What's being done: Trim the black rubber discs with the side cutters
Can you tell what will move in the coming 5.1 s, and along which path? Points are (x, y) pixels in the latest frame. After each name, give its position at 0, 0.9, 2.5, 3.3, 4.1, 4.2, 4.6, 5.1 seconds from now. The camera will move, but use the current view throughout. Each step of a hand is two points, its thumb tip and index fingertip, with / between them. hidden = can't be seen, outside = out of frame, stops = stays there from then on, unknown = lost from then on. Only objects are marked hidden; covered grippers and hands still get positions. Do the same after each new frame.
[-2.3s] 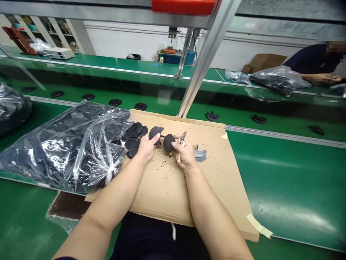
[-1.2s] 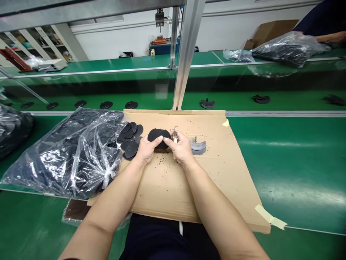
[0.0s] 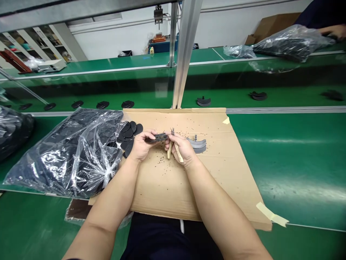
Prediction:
side cutters with cream handles: (173, 142) (177, 141) (182, 141) (182, 140) (181, 142) (181, 142) (181, 144) (167, 146)
stack of black rubber discs: (157, 138) (150, 127) (151, 102) (150, 101) (143, 103) stops
stack of black rubber discs: (203, 102) (203, 102) (203, 102) (203, 102) (203, 102) (203, 102) (203, 98) (203, 91)
left hand: (160, 143)/(153, 140) (154, 126)/(149, 123) (154, 107)/(147, 96) (152, 107)/(145, 96) (158, 100)/(154, 91) (186, 105)/(188, 103) (196, 105)/(191, 97) (194, 93)/(194, 86)
right hand: (168, 136)/(166, 133) (173, 132)/(171, 130) (182, 132)/(180, 132) (182, 131)/(180, 132) (182, 132)/(180, 133) stops

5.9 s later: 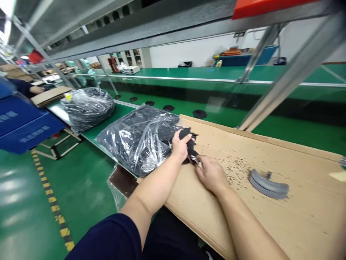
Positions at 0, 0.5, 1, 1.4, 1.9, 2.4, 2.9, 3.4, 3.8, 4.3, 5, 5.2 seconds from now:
side cutters with cream handles: (197, 160) (237, 164) (234, 164) (233, 164) (234, 165) (233, 164) (222, 162) (220, 162) (218, 162) (224, 164) (238, 172) (239, 170)
stack of black rubber discs: (188, 139) (214, 161) (213, 155) (214, 156) (215, 157) (214, 153) (209, 151) (210, 152) (211, 154) (208, 151) (207, 151) (206, 149)
left hand: (192, 134)/(185, 131) (215, 150)/(212, 151) (216, 157)/(209, 144) (218, 158)/(213, 149) (220, 160)/(216, 153) (216, 153)/(212, 150) (210, 150)/(211, 148) (212, 151)/(210, 147) (212, 151)/(210, 147) (208, 150)/(209, 148) (208, 148)/(206, 141) (207, 147)/(205, 140)
right hand: (198, 164)/(195, 159) (225, 163)/(228, 160) (225, 159)/(225, 158) (223, 160)/(223, 157) (222, 160)/(221, 163) (225, 160)/(222, 156) (219, 163)/(218, 156) (221, 166)/(217, 159) (224, 169)/(218, 165) (217, 165)/(213, 161) (230, 160)/(224, 155) (235, 158)/(227, 151)

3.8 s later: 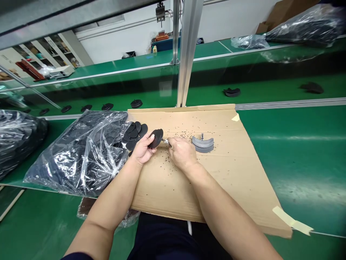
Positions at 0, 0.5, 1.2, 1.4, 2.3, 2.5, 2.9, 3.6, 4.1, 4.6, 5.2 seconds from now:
side cutters with cream handles: (167, 142) (169, 143) (178, 145) (179, 143) (159, 148) (159, 149) (160, 150) (168, 142) (162, 141) stops
stack of black rubber discs: (156, 139) (155, 137) (153, 137) (152, 135) (147, 143) (147, 144) (149, 146) (146, 137) (150, 133) stops
left hand: (156, 136)/(156, 132) (155, 136)/(155, 134) (153, 134)/(151, 127) (152, 133)/(150, 127) (151, 133)/(151, 134) (152, 134)/(152, 134) (154, 136)/(154, 136) (145, 128)/(149, 128) (148, 133)/(148, 132) (150, 135)/(151, 133) (151, 135)/(152, 133)
right hand: (172, 146)/(168, 145) (164, 146)/(162, 144) (168, 139)/(167, 135) (171, 135)/(169, 130) (159, 153)/(154, 145) (160, 153)/(155, 147) (164, 154)/(156, 149) (164, 147)/(160, 140) stops

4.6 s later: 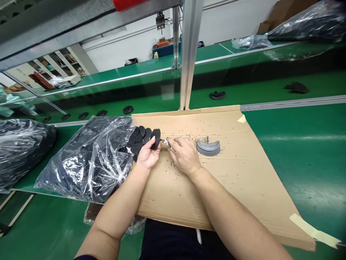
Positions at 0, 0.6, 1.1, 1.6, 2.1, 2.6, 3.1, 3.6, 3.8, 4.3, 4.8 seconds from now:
side cutters with cream handles: (167, 144) (169, 145) (181, 144) (177, 147) (178, 156) (179, 164) (171, 149) (141, 151) (150, 155) (145, 147) (190, 139)
stack of black rubber discs: (155, 139) (156, 139) (158, 112) (138, 112) stops
stack of grey-black curved rubber pieces: (208, 148) (208, 148) (208, 148) (208, 148) (208, 148) (215, 150) (148, 112) (120, 132) (126, 132) (128, 134) (174, 140)
left hand: (154, 139)/(155, 137) (155, 140)/(156, 138) (155, 114)/(153, 109) (208, 114)/(209, 110) (218, 100)/(213, 97) (215, 153)/(224, 146) (149, 107)/(143, 110) (122, 132)/(116, 133) (128, 131)/(124, 132) (127, 133)/(126, 133) (179, 142)/(175, 134)
right hand: (170, 148)/(166, 139) (170, 149)/(165, 141) (177, 140)/(174, 138) (174, 141)/(173, 141) unknown

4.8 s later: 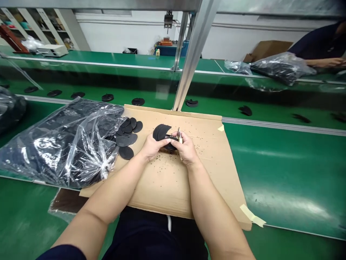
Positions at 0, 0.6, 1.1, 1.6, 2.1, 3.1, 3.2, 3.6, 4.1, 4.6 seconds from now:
side cutters with cream handles: (180, 136) (181, 136) (181, 137) (177, 140) (178, 143) (171, 145) (174, 143) (168, 141) stops
stack of grey-black curved rubber pieces: (164, 135) (163, 137) (162, 137) (163, 138) (163, 138) (161, 141) (161, 139) (154, 135) stops
left hand: (169, 137)/(166, 130) (170, 141)/(167, 136) (167, 137)/(164, 132) (167, 139)/(165, 133) (167, 139)/(163, 133) (163, 136)/(165, 137) (163, 134)/(164, 136) (159, 132)/(155, 131) (161, 133)/(157, 132) (163, 134)/(156, 131)
right hand: (170, 139)/(173, 134) (173, 136)/(175, 134) (172, 137)/(174, 135) (167, 140)/(167, 139) (167, 139)/(169, 141) (166, 142)/(162, 140) (166, 141)/(166, 137) (164, 143)/(164, 134) (166, 144)/(164, 137) (170, 147)/(164, 140)

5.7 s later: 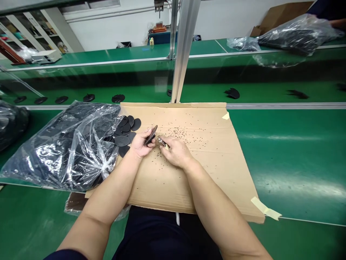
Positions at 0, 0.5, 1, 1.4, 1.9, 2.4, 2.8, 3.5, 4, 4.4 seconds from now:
side cutters with cream handles: (163, 143) (163, 144) (163, 148) (170, 139) (181, 137) (182, 137) (183, 137) (183, 136) (181, 129) (167, 137)
stack of grey-black curved rubber pieces: (151, 135) (152, 139) (154, 143) (145, 136) (143, 138) (147, 102) (142, 95) (139, 95) stops
stack of black curved rubber pieces: (169, 92) (169, 92) (169, 92) (169, 92) (169, 92) (169, 92) (169, 92) (161, 84) (153, 131) (147, 132)
left hand: (154, 130)/(155, 127) (156, 133)/(157, 130) (157, 136)/(159, 134) (149, 132)/(154, 128) (148, 131)/(152, 129) (149, 105)/(146, 102) (157, 94)/(151, 88) (159, 84)/(157, 83) (152, 124)/(148, 122) (149, 125)/(148, 121)
right hand: (162, 146)/(156, 139) (163, 148)/(158, 144) (167, 152)/(161, 149) (164, 143)/(160, 137) (175, 132)/(172, 128) (177, 130)/(175, 127) (179, 130)/(177, 127) (179, 129)/(180, 125) (173, 131)/(176, 118) (166, 141)/(163, 131)

